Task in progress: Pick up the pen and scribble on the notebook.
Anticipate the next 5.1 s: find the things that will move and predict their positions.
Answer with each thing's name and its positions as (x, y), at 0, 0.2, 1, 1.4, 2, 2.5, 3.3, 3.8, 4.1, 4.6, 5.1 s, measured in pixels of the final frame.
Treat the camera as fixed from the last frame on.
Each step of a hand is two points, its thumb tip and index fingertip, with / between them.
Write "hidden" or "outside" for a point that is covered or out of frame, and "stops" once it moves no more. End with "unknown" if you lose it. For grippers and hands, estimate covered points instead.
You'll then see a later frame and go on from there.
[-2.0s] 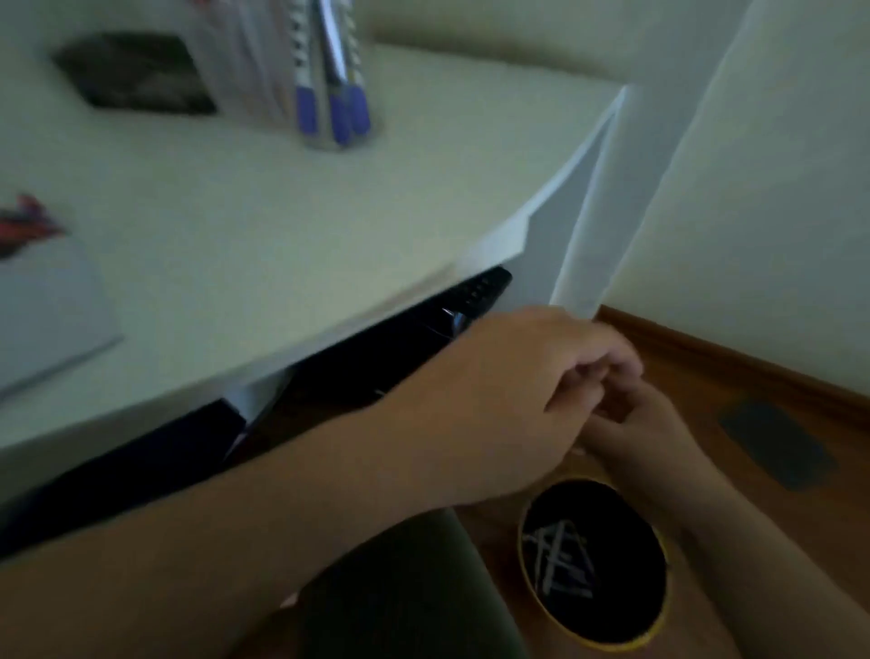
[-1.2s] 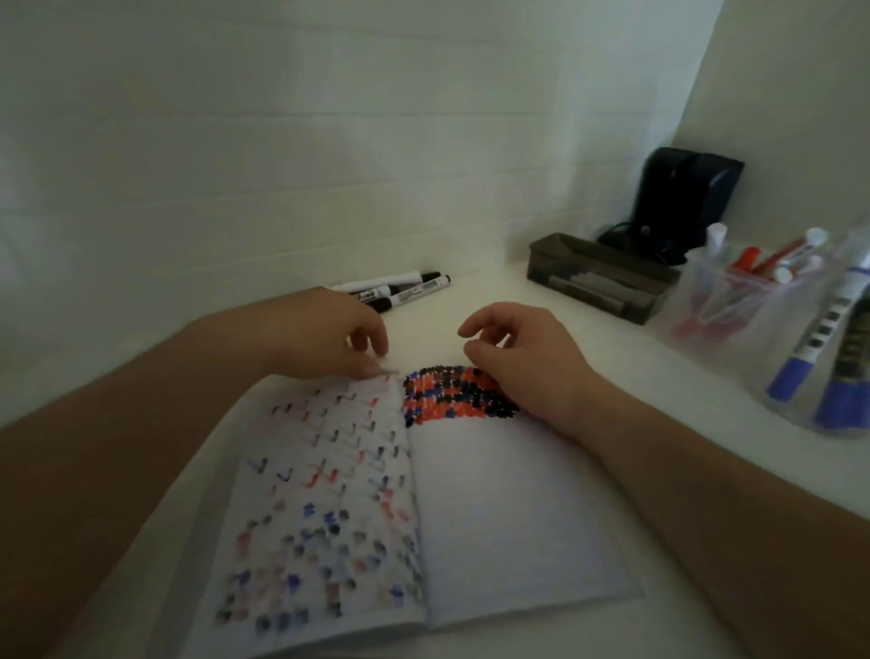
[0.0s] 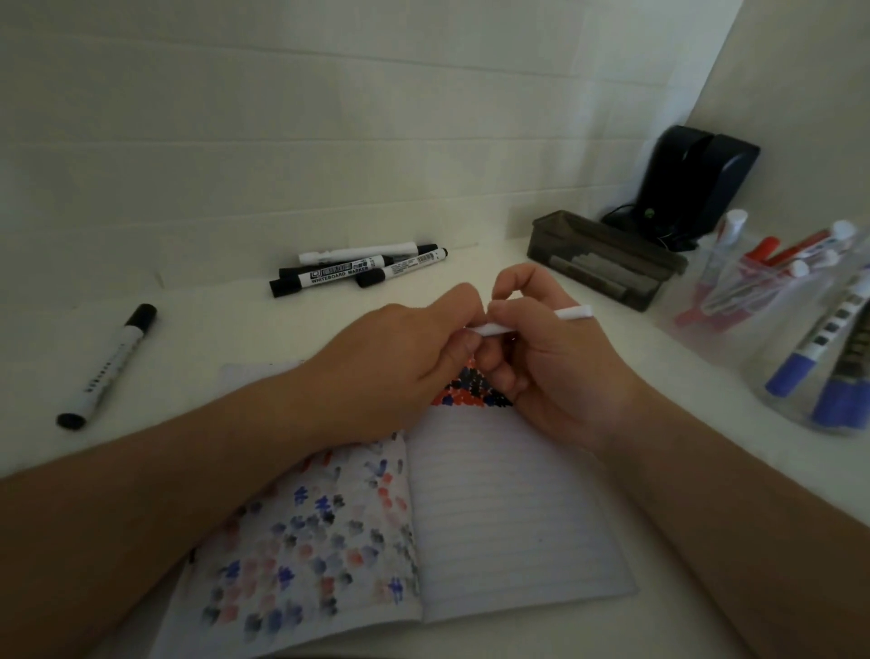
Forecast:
thin white pen with pink band: (527, 321) (533, 322) (613, 355) (597, 358) (599, 358) (603, 353) (544, 354) (530, 346) (535, 342) (514, 351) (548, 372)
left hand: (480, 331)/(471, 333) (482, 335)/(481, 334) (513, 446)/(530, 368) (515, 446)/(535, 367) (514, 445)/(532, 369) (515, 447)/(534, 371) (470, 371)/(475, 354) (470, 351)/(476, 329) (472, 337)/(472, 341) (476, 346)/(475, 342) (524, 373)/(516, 364)
right hand: (487, 311)/(494, 300) (487, 316)/(490, 296) (543, 374)/(568, 386) (531, 379)/(562, 392) (536, 380)/(567, 389) (535, 373)/(564, 385) (584, 344)/(529, 354) (538, 347)/(535, 341) (541, 351)/(534, 334) (522, 353)/(525, 354) (580, 382)/(570, 383)

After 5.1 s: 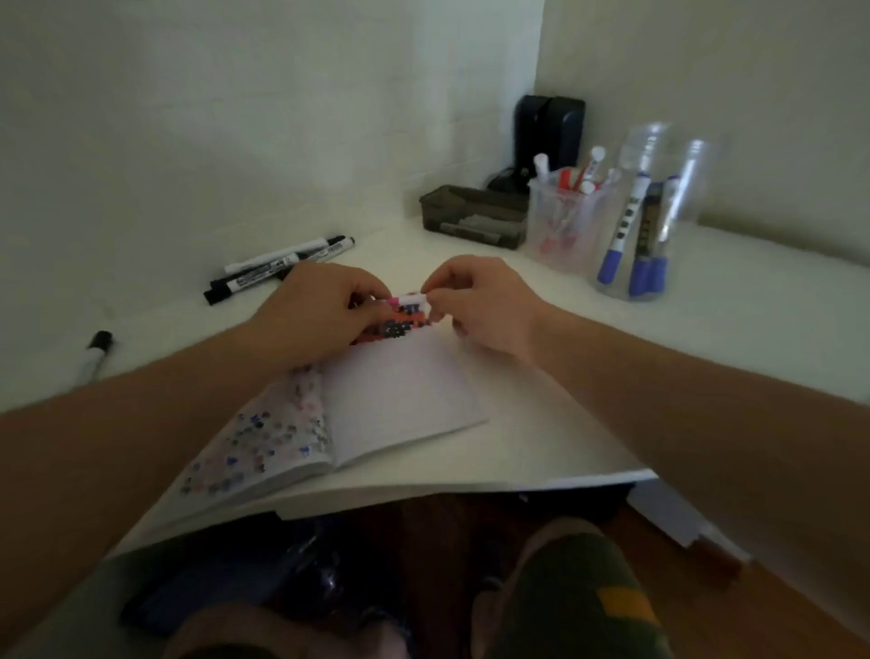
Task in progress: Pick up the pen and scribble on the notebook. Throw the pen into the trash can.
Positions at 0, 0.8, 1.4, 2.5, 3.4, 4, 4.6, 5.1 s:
thin white pen with pink band: (412, 299) outside hidden hidden hidden hidden hidden hidden
white whiteboard marker with black cap: (322, 253) hidden hidden (319, 257) (437, 259) (475, 252) (480, 277) (479, 280)
left hand: (396, 304)/(393, 302) outside outside (309, 269)/(300, 260) (390, 271)/(406, 251) (403, 354)/(384, 322) stops
right hand: (433, 299)/(425, 302) outside outside/(814, 635) (378, 279)/(364, 265) (381, 221)/(360, 244) (404, 282)/(420, 279) (414, 309)/(429, 306) (417, 311)/(434, 309)

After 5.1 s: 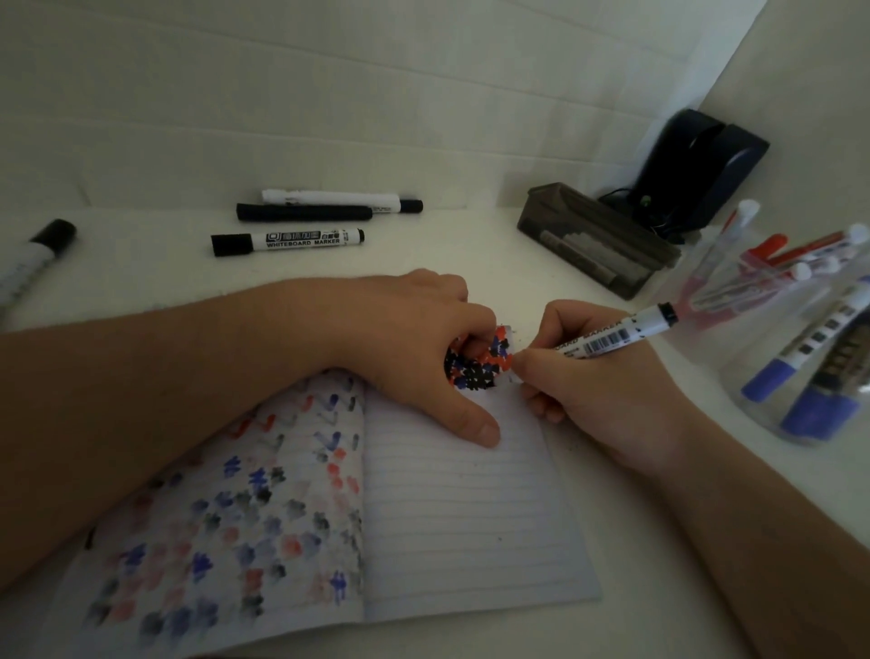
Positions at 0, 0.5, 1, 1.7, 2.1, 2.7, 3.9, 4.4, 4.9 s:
white whiteboard marker with black cap: (600, 340) (598, 341) (611, 330) (567, 309) (525, 297) (547, 298) outside outside hidden
left hand: (500, 432)/(468, 362) (498, 433)/(463, 361) (508, 424)/(496, 345) (470, 317)/(506, 283) (472, 305)/(494, 275) (527, 269)/(514, 282) outside outside outside
right hand: (517, 359)/(546, 371) (515, 359)/(544, 370) (520, 354)/(554, 363) (604, 301)/(541, 300) (561, 304)/(553, 306) (556, 307)/(555, 305) outside outside outside

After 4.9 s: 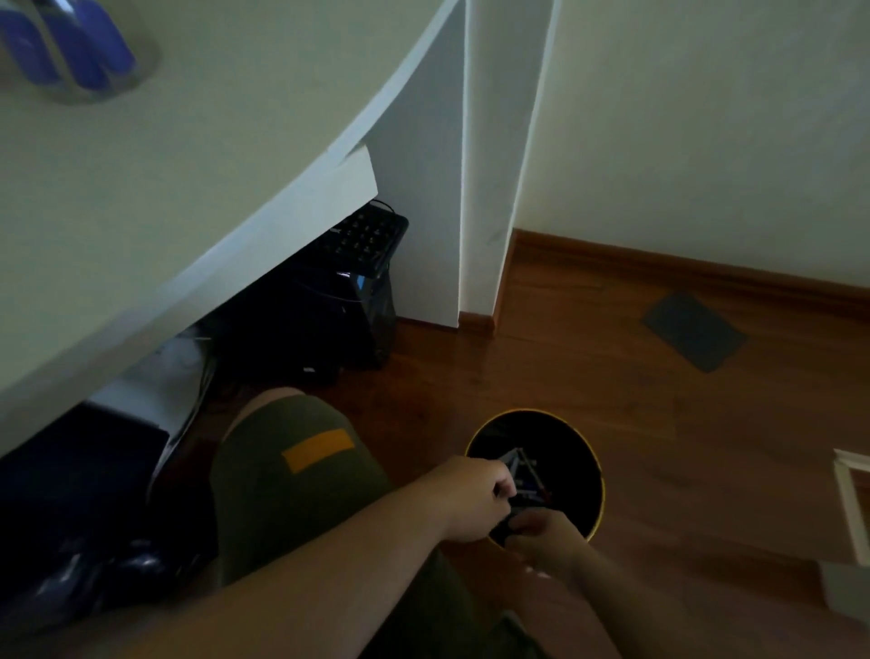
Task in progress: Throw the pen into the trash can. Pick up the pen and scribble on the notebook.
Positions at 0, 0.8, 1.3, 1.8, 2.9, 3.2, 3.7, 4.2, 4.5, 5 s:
left hand: (509, 497)/(517, 486) outside outside outside outside outside outside outside outside outside
right hand: (512, 546)/(512, 537) outside outside outside outside outside outside outside outside outside

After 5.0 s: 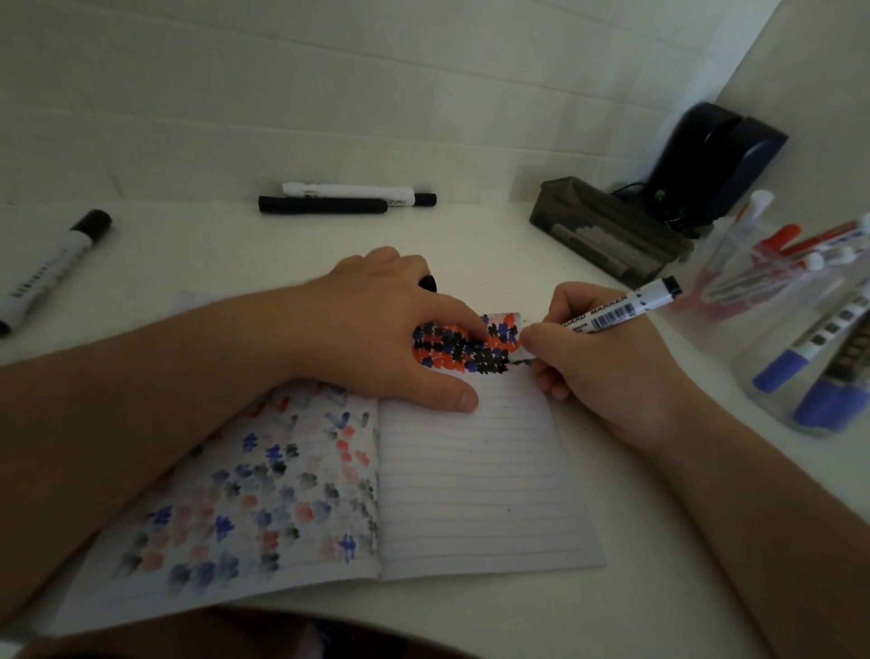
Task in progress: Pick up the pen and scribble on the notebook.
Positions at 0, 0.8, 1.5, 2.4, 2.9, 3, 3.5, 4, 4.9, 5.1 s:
white whiteboard marker with black cap: (608, 317) (568, 292) (520, 289) (609, 203) hidden hidden hidden (619, 229) stops
all-black marker: (324, 205) (324, 205) (324, 205) (324, 205) (324, 205) (307, 189) (341, 217) (577, 261) (665, 295) (669, 303)
slim all-white pen: (347, 192) (347, 192) (347, 192) (347, 192) (347, 192) (347, 192) (363, 196) (435, 270) stops
left hand: (488, 395)/(502, 323) (460, 304)/(468, 288) (458, 267)/(469, 278) (455, 294)/(466, 219) (357, 241)/(365, 213) (319, 227)/(317, 176) (328, 223)/(309, 206) (488, 286)/(511, 281) (509, 388)/(479, 280) (515, 398)/(502, 302)
right hand: (524, 335)/(547, 348) (612, 285)/(548, 284) (544, 299)/(533, 284) (636, 223)/(625, 216) (593, 222)/(634, 171) (547, 244)/(577, 181) (523, 269)/(534, 204) (507, 217)/(464, 229) (551, 315)/(571, 315) (554, 332)/(572, 325)

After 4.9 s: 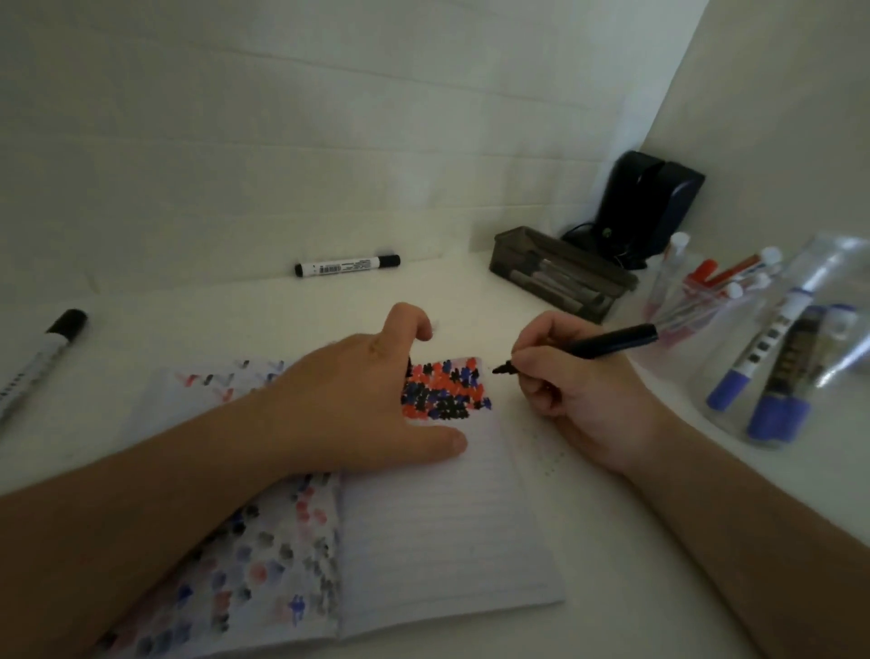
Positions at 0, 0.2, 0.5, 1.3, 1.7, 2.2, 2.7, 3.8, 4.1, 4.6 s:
all-black marker: (582, 349) (591, 355) (573, 359) (536, 375) (536, 372) (535, 374) (536, 374) (498, 361) (481, 368) (477, 378)
left hand: (472, 439)/(435, 339) (478, 449)/(459, 357) (472, 451)/(465, 371) (474, 449)/(477, 378) (473, 448)/(476, 378) (472, 448)/(474, 377) (473, 449)/(475, 378) (434, 383)/(426, 358) (442, 371)/(439, 351) (425, 369)/(421, 362)
right hand: (505, 365)/(521, 363) (509, 381)/(524, 373) (497, 373)/(533, 384) (480, 386)/(506, 396) (486, 386)/(511, 395) (483, 383)/(512, 394) (483, 381)/(509, 392) (536, 342)/(480, 347) (501, 348)/(498, 347) (480, 370)/(466, 356)

